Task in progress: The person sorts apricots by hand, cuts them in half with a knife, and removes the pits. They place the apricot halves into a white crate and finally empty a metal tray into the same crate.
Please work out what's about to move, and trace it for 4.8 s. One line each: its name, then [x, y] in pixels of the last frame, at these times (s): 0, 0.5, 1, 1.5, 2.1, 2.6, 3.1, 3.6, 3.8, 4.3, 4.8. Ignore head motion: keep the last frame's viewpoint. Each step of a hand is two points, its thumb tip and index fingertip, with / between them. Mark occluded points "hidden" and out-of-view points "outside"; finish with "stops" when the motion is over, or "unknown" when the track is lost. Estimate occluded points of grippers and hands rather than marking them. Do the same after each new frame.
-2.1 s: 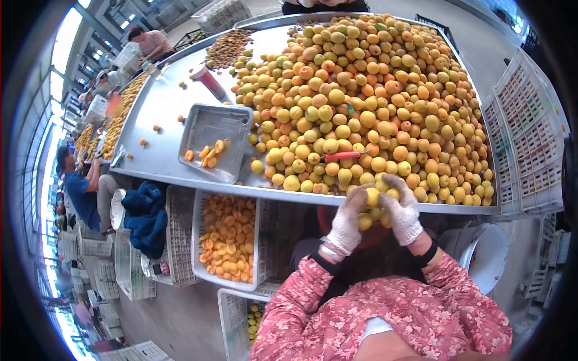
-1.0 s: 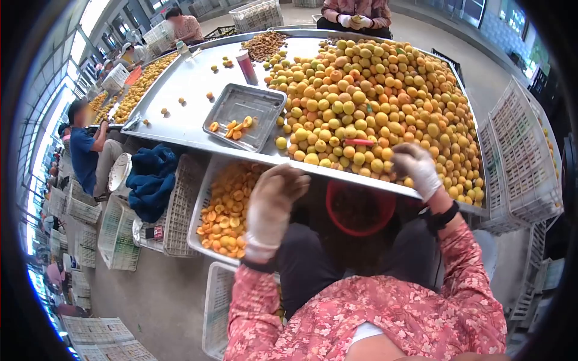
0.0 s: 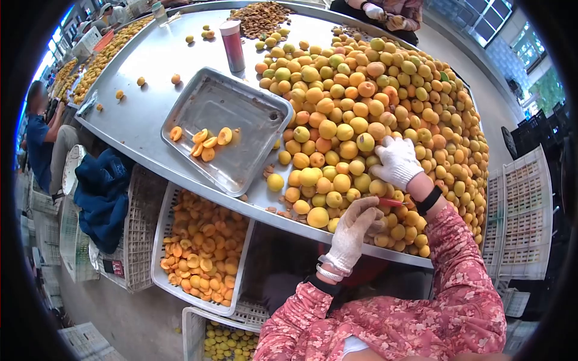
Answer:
handful of yellow-green apricots: hidden [351, 218] [339, 218] [339, 224] [342, 215] [342, 211] [347, 211] [346, 209] [347, 209] [347, 213] [342, 212]
round yellow-green apricot: [366, 142] [366, 142] [366, 142] [366, 142] [366, 142] [370, 140] [383, 158] [379, 166] [374, 182] [370, 206] [366, 201]
left hand: [370, 210]/[375, 202] [345, 201]/[357, 200] [323, 198]/[337, 192] [325, 201]/[339, 196] [330, 204]/[348, 195] [331, 198]/[348, 190] [317, 196]/[355, 194] [318, 193]/[357, 186] [321, 195]/[357, 183] [329, 200]/[361, 190] [364, 207]/[359, 188]
right hand: [375, 165]/[380, 154] [359, 173]/[360, 157] [334, 170]/[337, 166] [332, 176]/[333, 170] [353, 213]/[349, 194] [369, 150]/[362, 137] [392, 148]/[382, 145] [388, 173]/[381, 148] [383, 191]/[377, 166] [351, 144]/[343, 122] [366, 139]/[363, 127]

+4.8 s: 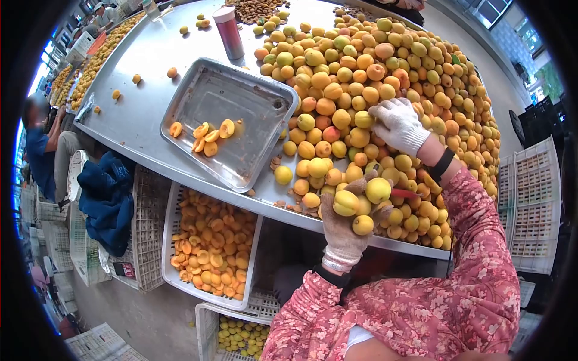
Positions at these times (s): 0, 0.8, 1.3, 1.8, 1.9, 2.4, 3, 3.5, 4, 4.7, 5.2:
red-handled knife: [406, 194] [406, 194] [406, 194] [406, 194] [406, 194] [406, 194] [393, 193] [461, 191] [454, 232] [449, 307] [415, 340]
handful of yellow-green apricots: [356, 208] [368, 223] [358, 281] outside outside hidden hidden hidden hidden hidden hidden
round yellow-green apricot: [378, 190] [390, 211] [379, 273] outside hidden hidden hidden hidden hidden hidden hidden
yellow-orange apricot: hidden hidden hidden hidden hidden hidden hidden hidden [390, 209] [430, 322] [410, 349]
left hand: [380, 204]/[373, 181] [381, 234]/[377, 204] [329, 274]/[367, 259] outside outside [289, 353]/[294, 347] [365, 287]/[364, 282] [382, 221]/[381, 213] [391, 217]/[395, 211] [432, 326]/[440, 300] [409, 352]/[415, 336]
right hand: [378, 126]/[374, 113] [373, 156]/[364, 148] [428, 306]/[428, 300] [384, 339]/[381, 334] [382, 344]/[378, 339] [466, 301]/[466, 298] [409, 204]/[408, 199] [464, 219]/[465, 199] [452, 250]/[453, 236] [451, 324]/[439, 324] [417, 354]/[416, 348]

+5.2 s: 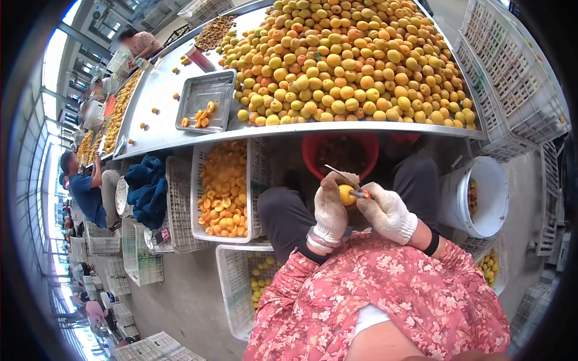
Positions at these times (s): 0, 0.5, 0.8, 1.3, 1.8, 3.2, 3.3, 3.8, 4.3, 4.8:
red-handled knife: [356, 188] [354, 187] [348, 176] [348, 190] [357, 190] [348, 173] [346, 175] [338, 183] hidden hidden
yellow-orange apricot: [346, 194] [342, 196] [337, 185] [321, 180] [334, 178] [314, 173] [321, 167] [319, 181] [303, 186] [310, 193]
left hand: [326, 182]/[352, 181] [327, 185]/[345, 186] [328, 175]/[338, 179] [291, 172]/[323, 163] [318, 171]/[334, 162] [319, 174]/[314, 156] [315, 168]/[320, 156] [303, 174]/[323, 177] [311, 183]/[303, 175] [325, 192]/[316, 187]
right hand: [360, 201]/[360, 197] [353, 205]/[354, 200] [344, 187]/[343, 190] [347, 203]/[347, 204] [347, 197]/[343, 184] [340, 185]/[336, 179] [337, 186]/[331, 175] [334, 193]/[327, 185] [326, 186]/[319, 170] [330, 189]/[321, 180]

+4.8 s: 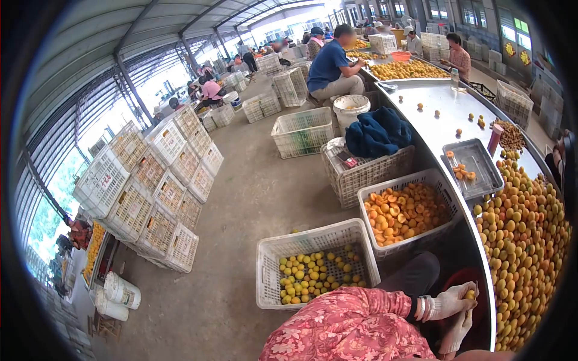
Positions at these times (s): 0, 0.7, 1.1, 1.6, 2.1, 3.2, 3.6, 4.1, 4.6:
red-handled knife: hidden [469, 314] [465, 316] hidden hidden [461, 301] [486, 276] [492, 269] [477, 273]
yellow-orange apricot: [471, 295] [472, 305] [469, 309] [464, 310] [460, 310] [466, 293] [473, 278] [475, 273] [464, 271]
left hand: [474, 304]/[475, 297] [470, 316]/[481, 300] [463, 319]/[474, 307] [458, 320]/[468, 312] [453, 320]/[464, 312] [457, 303]/[472, 291] [469, 286]/[478, 279] [469, 280]/[480, 266] [463, 264]/[467, 267]
right hand: [464, 307]/[464, 298] [462, 320]/[473, 310] [458, 321]/[472, 305] [451, 322]/[468, 309] [447, 322]/[461, 308] [454, 303]/[464, 285] [478, 275]/[479, 276] [482, 272]/[483, 267] [465, 276]/[466, 272]

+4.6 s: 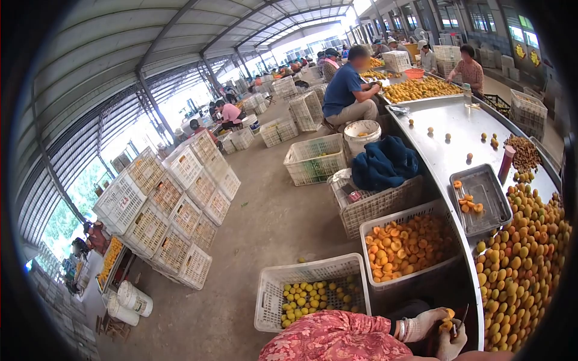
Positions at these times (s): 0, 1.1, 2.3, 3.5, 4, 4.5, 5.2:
red-handled knife: [460, 324] [461, 345] [457, 351] outside [465, 350] [469, 344] [457, 353]
yellow-orange apricot: [447, 320] [448, 339] [437, 349] [423, 353] [422, 352] [417, 360] outside
left hand: [448, 312]/[453, 315] [446, 338]/[450, 337] [428, 359]/[438, 351] [426, 358]/[426, 352] [427, 355]/[427, 351] [419, 360]/[423, 352] outside
right hand: [445, 327]/[449, 321] [445, 344]/[451, 342] [441, 347]/[443, 345] [454, 353]/[466, 342] [471, 337]/[477, 327] [462, 333]/[472, 326] [469, 337]/[463, 340]

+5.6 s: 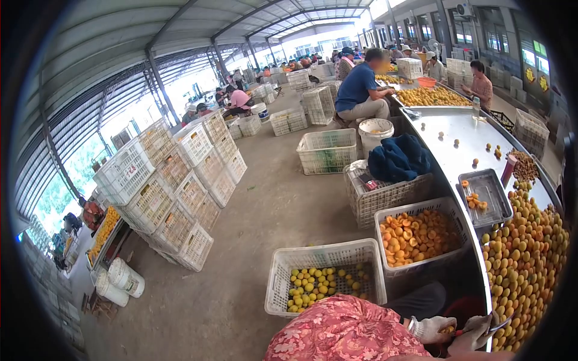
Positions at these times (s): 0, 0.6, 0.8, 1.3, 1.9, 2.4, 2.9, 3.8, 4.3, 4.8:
red-handled knife: [483, 330] [468, 332] [469, 333] [474, 334] [479, 338] [471, 334] [468, 333] [478, 343] [498, 337] [478, 342]
yellow-orange apricot: [447, 330] [448, 338] [454, 335] [467, 327] [463, 328] [465, 292] hidden hidden hidden hidden
orange apricot: hidden hidden hidden hidden hidden hidden hidden [524, 253] [497, 310] [478, 332]
left hand: [448, 338]/[452, 330] [446, 341]/[453, 332] [449, 341]/[453, 334] [474, 316]/[474, 325] [472, 307]/[468, 321] [472, 282]/[473, 288] [478, 242]/[479, 238] [526, 250]/[526, 253] [502, 295]/[504, 313] [484, 322]/[484, 331]
right hand: [496, 315]/[493, 314] [483, 318]/[478, 317] [487, 320]/[482, 320] [466, 328]/[472, 325] [474, 328]/[476, 326] [474, 326]/[473, 323] [463, 332]/[458, 334] [475, 342]/[471, 343] [492, 338]/[489, 337] [470, 345]/[472, 340]

